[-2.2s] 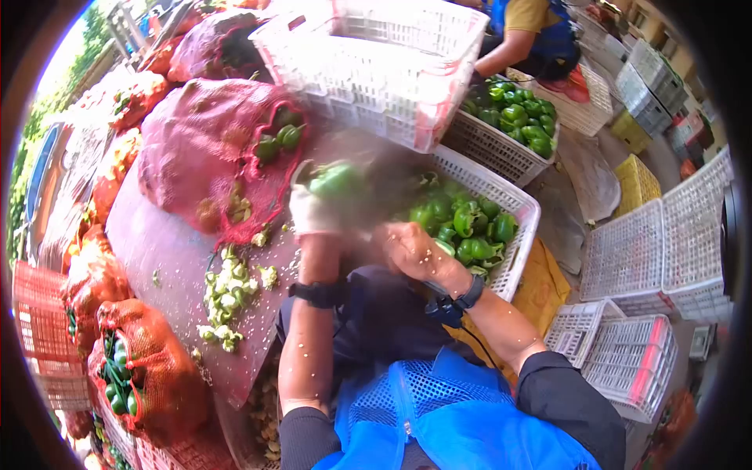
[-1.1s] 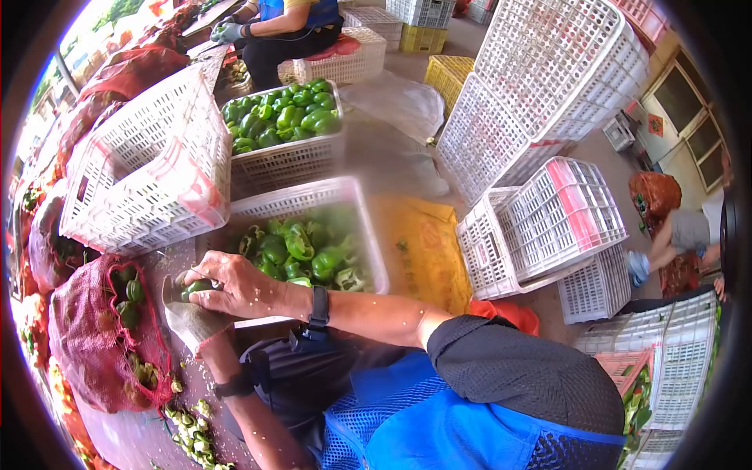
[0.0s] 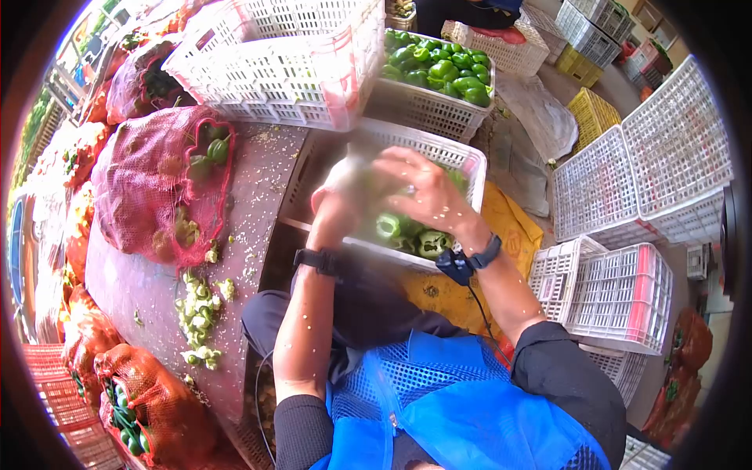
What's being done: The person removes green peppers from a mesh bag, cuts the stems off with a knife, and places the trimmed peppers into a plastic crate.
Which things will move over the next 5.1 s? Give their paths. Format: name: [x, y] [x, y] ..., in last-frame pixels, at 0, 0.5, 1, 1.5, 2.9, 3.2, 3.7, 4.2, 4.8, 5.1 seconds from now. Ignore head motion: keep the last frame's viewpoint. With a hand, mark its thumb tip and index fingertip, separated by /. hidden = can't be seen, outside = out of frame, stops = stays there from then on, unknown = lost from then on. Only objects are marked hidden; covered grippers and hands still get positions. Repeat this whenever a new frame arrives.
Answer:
curved knife: [410, 161] [400, 184] [385, 155] [375, 159] hidden hidden [256, 192] hidden hidden hidden
green bell pepper: [217, 150] [217, 150] [217, 150] [217, 150] [213, 151] [218, 146] [241, 192] [252, 189] [262, 187] [285, 182]
left hand: [369, 170]/[383, 174] [363, 169]/[380, 177] [344, 168]/[359, 173] [354, 192]/[350, 191] [167, 277]/[166, 269] [169, 247]/[166, 235] [217, 188]/[239, 177] [222, 184]/[224, 165] [226, 169]/[250, 158] [240, 172]/[266, 161]
right hand: [385, 198]/[384, 162] [388, 184]/[384, 169] [382, 185]/[380, 167] [386, 179]/[385, 161] [208, 165]/[215, 137] [214, 156]/[221, 132] [248, 205]/[222, 182] [267, 198]/[285, 229] [274, 187]/[273, 163] [291, 189]/[295, 155]

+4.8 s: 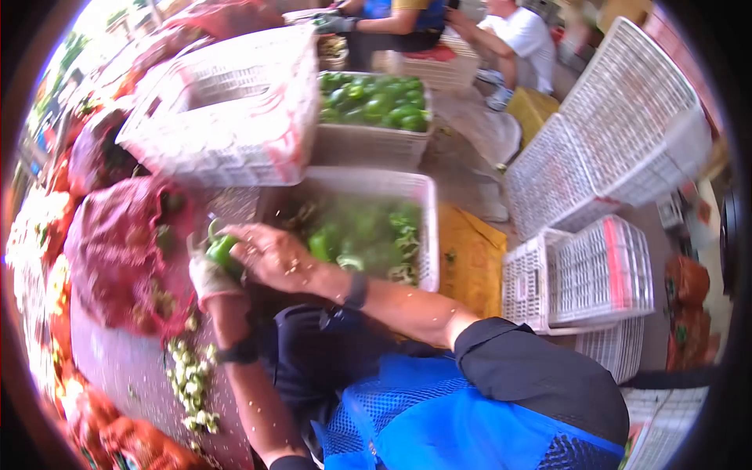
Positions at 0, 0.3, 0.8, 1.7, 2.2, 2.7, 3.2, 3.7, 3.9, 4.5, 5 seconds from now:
curved knife: hidden hidden [308, 199] [389, 183] [322, 210] [340, 196] [349, 156] [179, 212] [169, 213] [205, 209] [272, 204]
green bell pepper: [226, 251] [248, 244] [276, 223] [316, 229] [325, 234] [312, 230] hidden hidden hidden hidden hidden
green bell pepper: [165, 239] [165, 239] [165, 239] [165, 239] [165, 239] [165, 239] [165, 239] [165, 239] [162, 235] [191, 238] [231, 242]
left hand: [190, 239]/[210, 225] [203, 240]/[225, 226] [271, 217]/[274, 211] [320, 216]/[321, 213] [332, 245]/[316, 220] [319, 229]/[316, 228] [292, 204]/[286, 199] [181, 355]/[175, 347] [179, 368]/[172, 358] [196, 257]/[192, 240] [241, 253]/[227, 247]
right hand: [235, 252]/[231, 228] [251, 251]/[250, 218] [286, 236]/[286, 218] [371, 216]/[373, 186] [336, 242]/[328, 223] [327, 229]/[331, 217] [324, 202]/[323, 184] [178, 243]/[180, 225] [167, 234]/[170, 223] [193, 235]/[198, 234] [275, 232]/[276, 246]

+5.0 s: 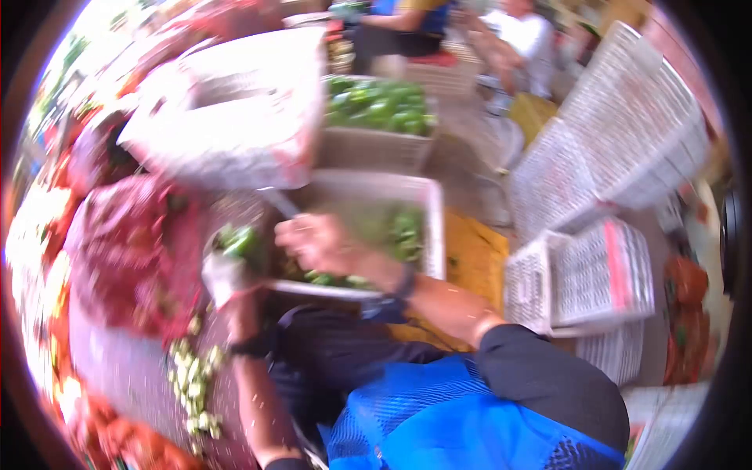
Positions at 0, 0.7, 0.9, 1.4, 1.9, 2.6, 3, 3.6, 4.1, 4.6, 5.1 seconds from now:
curved knife: [282, 204] [293, 297] [294, 273] [299, 211] [362, 185] [326, 197] [303, 205] [333, 199] [349, 195] [293, 196] [193, 244]
green bell pepper: [237, 243] [239, 235] [261, 238] [276, 242] [301, 229] [317, 223] [314, 230] [317, 226] [333, 221] hidden hidden
left hand: [248, 254]/[233, 247] [248, 245]/[234, 238] [246, 232]/[250, 219] [285, 244]/[256, 223] [270, 222]/[275, 207] [307, 197]/[317, 194] [293, 213]/[311, 225] [316, 272]/[312, 264] [339, 260]/[332, 251] [287, 203]/[283, 201] [180, 297]/[176, 301]
right hand: [286, 232]/[285, 246] [297, 276]/[312, 286] [273, 253]/[266, 220] [282, 253]/[275, 230] [335, 215]/[324, 202] [340, 229]/[330, 188] [327, 225]/[318, 214] [327, 221]/[327, 207] [338, 214]/[340, 201] [289, 228]/[283, 209] [201, 268]/[197, 259]

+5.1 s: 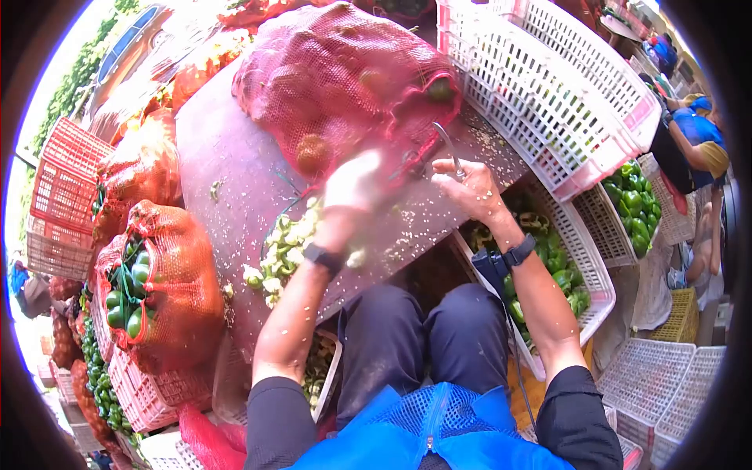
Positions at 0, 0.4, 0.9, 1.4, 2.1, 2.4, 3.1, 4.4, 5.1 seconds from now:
curved knife: [450, 150] [425, 112] hidden hidden [476, 135] [514, 149] [538, 213] [624, 266] [587, 235]
green bell pepper: hidden hidden hidden [390, 113] [452, 157] [478, 159] [387, 173] stops
light green bell pepper: hidden hidden hidden hidden hidden [423, 132] [475, 184] [555, 226] [567, 238]
pale green pepper piece: hidden hidden hidden hidden [400, 165] [410, 207] stops
left hand: [391, 179]/[381, 178] [318, 115]/[316, 114] [318, 83]/[316, 83] [347, 117]/[344, 118] [387, 139]/[385, 135] [412, 149]/[429, 125] [479, 204]/[479, 184] [535, 213]/[529, 211] [555, 243]/[553, 244]
right hand: [438, 178]/[438, 165] [430, 131]/[426, 118] [360, 99]/[369, 71] [393, 124]/[391, 95] [455, 166]/[458, 139] [488, 169]/[482, 149] [505, 225]/[508, 196] [591, 262]/[598, 244] [566, 257]/[568, 235]

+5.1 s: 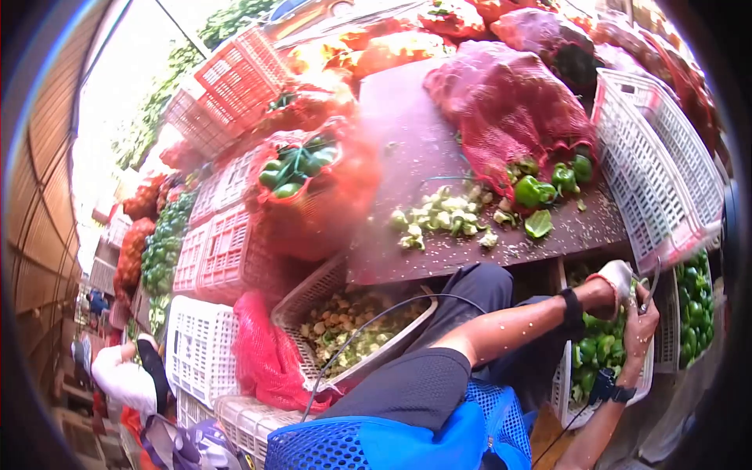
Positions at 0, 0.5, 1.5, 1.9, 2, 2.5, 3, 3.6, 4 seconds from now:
curved knife: [650, 288] [650, 286] [634, 266] [616, 265] [608, 277] [582, 235] [591, 202] [622, 218] [642, 237]
green bell pepper: [531, 192] [531, 192] [531, 192] [531, 192] [531, 192] [545, 192] [547, 179] [583, 215] [599, 237]
left hand: [626, 297]/[625, 299] [627, 284]/[626, 293] [610, 251]/[608, 247] [523, 193]/[523, 188] [490, 182]/[492, 180] [533, 195]/[535, 190] [540, 170]/[544, 161] [558, 177]/[570, 178] [590, 226]/[591, 217]
right hand: [631, 300]/[637, 284] [634, 294]/[641, 283] [610, 270]/[612, 260] [602, 282]/[602, 279] [602, 296]/[601, 291] [572, 238]/[574, 236] [570, 215]/[579, 203] [600, 225]/[605, 212] [621, 238]/[621, 227]

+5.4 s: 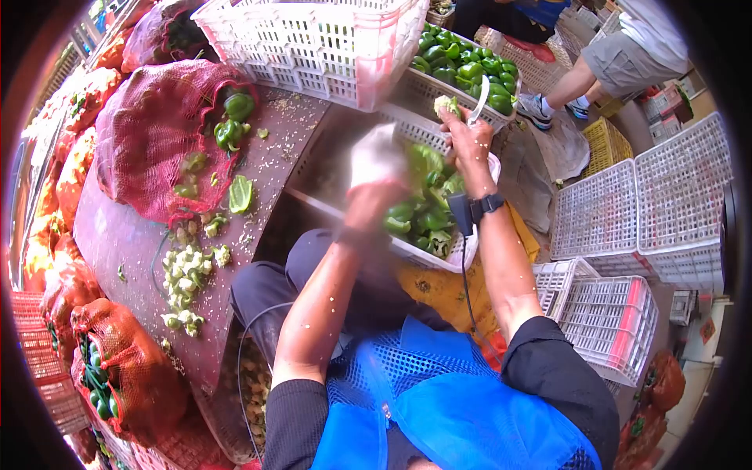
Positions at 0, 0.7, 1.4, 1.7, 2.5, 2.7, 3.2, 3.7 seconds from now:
curved knife: [481, 101] [377, 136] hidden hidden hidden hidden [365, 119] [358, 136]
green bell pepper: [230, 134] [230, 134] [230, 134] [235, 129] [256, 139] [296, 161] [338, 138] [318, 144]
pale green pepper piece: [241, 194] [241, 194] [239, 195] [253, 184] hidden hidden hidden hidden
left hand: [412, 156]/[404, 139] [325, 118]/[321, 111] [182, 164]/[186, 164] [213, 119]/[212, 120] [261, 132]/[258, 127] [285, 157]/[289, 141] [328, 143]/[324, 117] [301, 135]/[294, 113]
right hand: [437, 110]/[446, 107] [356, 164]/[358, 154] [252, 211]/[241, 192] [258, 194]/[250, 190] [313, 159]/[314, 115] [300, 167]/[295, 124] [337, 151]/[333, 134] [350, 154]/[354, 156]

